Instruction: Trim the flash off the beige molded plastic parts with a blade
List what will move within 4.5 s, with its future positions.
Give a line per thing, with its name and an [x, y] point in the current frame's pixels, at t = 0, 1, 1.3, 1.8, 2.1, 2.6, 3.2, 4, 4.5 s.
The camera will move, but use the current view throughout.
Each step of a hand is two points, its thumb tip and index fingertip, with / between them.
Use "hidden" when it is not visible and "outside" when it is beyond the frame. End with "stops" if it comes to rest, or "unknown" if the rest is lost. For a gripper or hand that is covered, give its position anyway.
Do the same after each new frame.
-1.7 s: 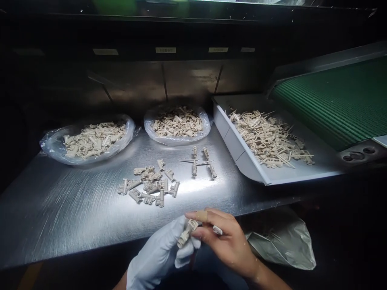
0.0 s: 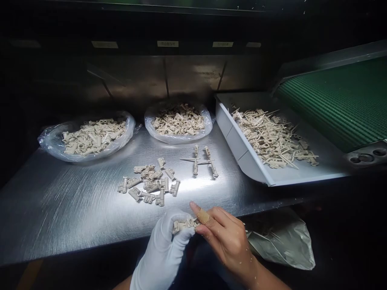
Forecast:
white-handled trimming knife: [201, 222] [210, 215] [204, 218] [203, 223] [200, 224] [201, 225] [201, 226] [212, 209] [213, 217]
beige molded plastic part: [184, 225] [183, 224] [177, 223] [186, 233] [184, 232] [185, 232] [186, 234] [186, 220] [182, 222]
left hand: [188, 224]/[191, 228] [189, 226]/[190, 224] [181, 221]/[186, 223] [185, 228]/[193, 244] [183, 227]/[191, 239] [184, 227]/[192, 241] [186, 230]/[193, 242] [188, 218]/[191, 211] [192, 221]/[188, 229]
right hand: [199, 226]/[190, 204] [197, 218]/[193, 210] [210, 219]/[192, 205] [204, 224]/[203, 229] [204, 224]/[203, 231] [205, 225]/[204, 230] [204, 227]/[203, 233] [208, 205]/[201, 204] [216, 222]/[199, 215]

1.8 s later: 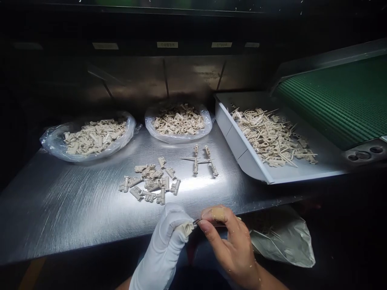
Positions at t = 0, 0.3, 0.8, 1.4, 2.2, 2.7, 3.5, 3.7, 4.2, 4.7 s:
white-handled trimming knife: [203, 220] [201, 221] [202, 221] [202, 223] [212, 206] [213, 213] [256, 200] [261, 201] [205, 209] [214, 145]
beige molded plastic part: [187, 229] [185, 228] [186, 228] [187, 230] [187, 217] [183, 220] [185, 225] [185, 225] [185, 224] hidden
left hand: [186, 224]/[194, 240] [185, 223]/[192, 235] [185, 224]/[193, 237] [187, 226]/[194, 238] [189, 215]/[192, 209] [193, 218]/[189, 226] [194, 224]/[189, 234] [194, 224]/[188, 232] [199, 223]/[193, 226] [193, 205]/[190, 217]
right hand: [205, 221]/[203, 225] [204, 221]/[204, 227] [206, 221]/[204, 226] [205, 223]/[204, 229] [208, 202]/[201, 202] [216, 218]/[200, 212] [229, 220]/[208, 223] [225, 221]/[209, 221] [192, 230]/[191, 213] [202, 140]/[203, 145]

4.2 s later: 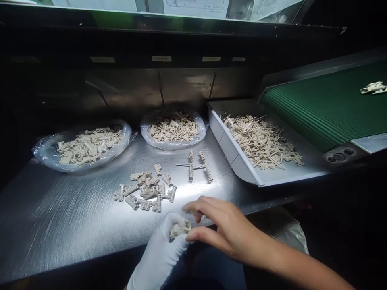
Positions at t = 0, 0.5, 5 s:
white-handled trimming knife: [198, 213] [207, 151] [207, 237]
left hand: [194, 229]/[189, 232] [188, 211]/[186, 224] unknown
right hand: [186, 235]/[185, 219] [195, 147]/[197, 151] [201, 238]/[192, 216]

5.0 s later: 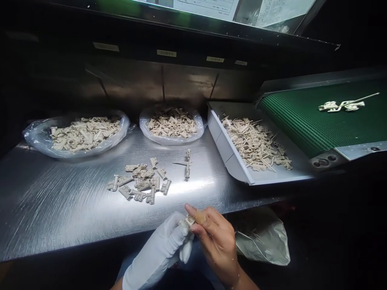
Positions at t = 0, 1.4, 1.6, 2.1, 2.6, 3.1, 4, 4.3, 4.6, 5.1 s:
white-handled trimming knife: [198, 224] [198, 224] [198, 224] [194, 224] [201, 215] [188, 223] [200, 225] [197, 226] [198, 227] [201, 226]
beige molded plastic part: hidden [184, 231] [188, 228] [181, 236] [180, 229] [173, 222] [176, 228] [175, 229] [177, 231] [176, 229]
right hand: [193, 226]/[186, 205] [194, 230]/[188, 204] [196, 230]/[187, 204] [192, 231]/[185, 204] [192, 224]/[188, 195] [192, 227]/[179, 209] [190, 224]/[196, 225] stops

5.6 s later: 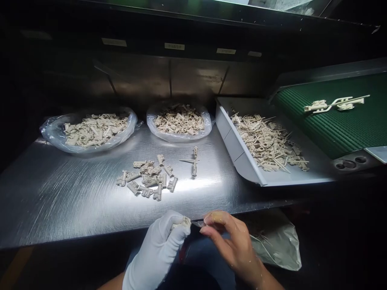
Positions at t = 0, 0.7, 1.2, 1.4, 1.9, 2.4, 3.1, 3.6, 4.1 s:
white-handled trimming knife: [205, 225] [225, 216] [209, 221] [213, 221] [202, 219] [199, 221] [201, 220] [217, 217] [210, 219]
beige molded plastic part: [182, 224] [182, 229] [183, 234] [187, 237] [184, 219] [182, 219] [186, 224] [186, 223] [178, 218]
left hand: [185, 222]/[181, 240] [189, 225]/[184, 240] [183, 213]/[182, 260] [192, 221]/[184, 251] [188, 220]/[190, 222] [188, 220]/[190, 227] [191, 224]/[193, 232] [192, 222]/[192, 224] [181, 220]/[188, 216]
right hand: [204, 226]/[205, 226] [212, 224]/[203, 227] [193, 226]/[188, 222] [194, 222]/[193, 230] [199, 222]/[194, 197] [197, 222]/[189, 203] [198, 224]/[191, 201] [202, 216]/[201, 226] [206, 221]/[195, 196]

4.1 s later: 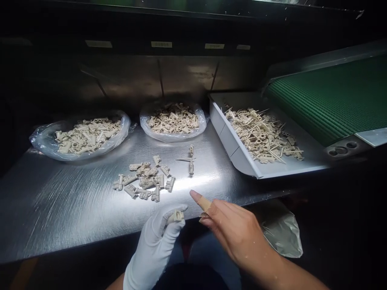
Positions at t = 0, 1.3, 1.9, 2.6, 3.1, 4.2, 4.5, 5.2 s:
white-handled trimming knife: [206, 216] [206, 221] [198, 223] [224, 247] [216, 211] [201, 214] [208, 225] [196, 221]
beige molded plastic part: [175, 217] [180, 231] [180, 230] [182, 216] [172, 216] hidden hidden hidden
beige molded plastic part: hidden hidden hidden hidden hidden [156, 183] [185, 219] [186, 217]
left hand: [178, 219]/[185, 215] [176, 227]/[186, 217] [179, 225]/[189, 228] [175, 215]/[187, 210] [172, 201]/[178, 227] [158, 189]/[152, 182] unknown
right hand: [201, 218]/[190, 194] [201, 217]/[205, 226] [197, 221]/[200, 232] [203, 225]/[194, 227] [202, 203]/[193, 200] [187, 214]/[182, 211] [184, 223]/[185, 223] [188, 227]/[183, 197]

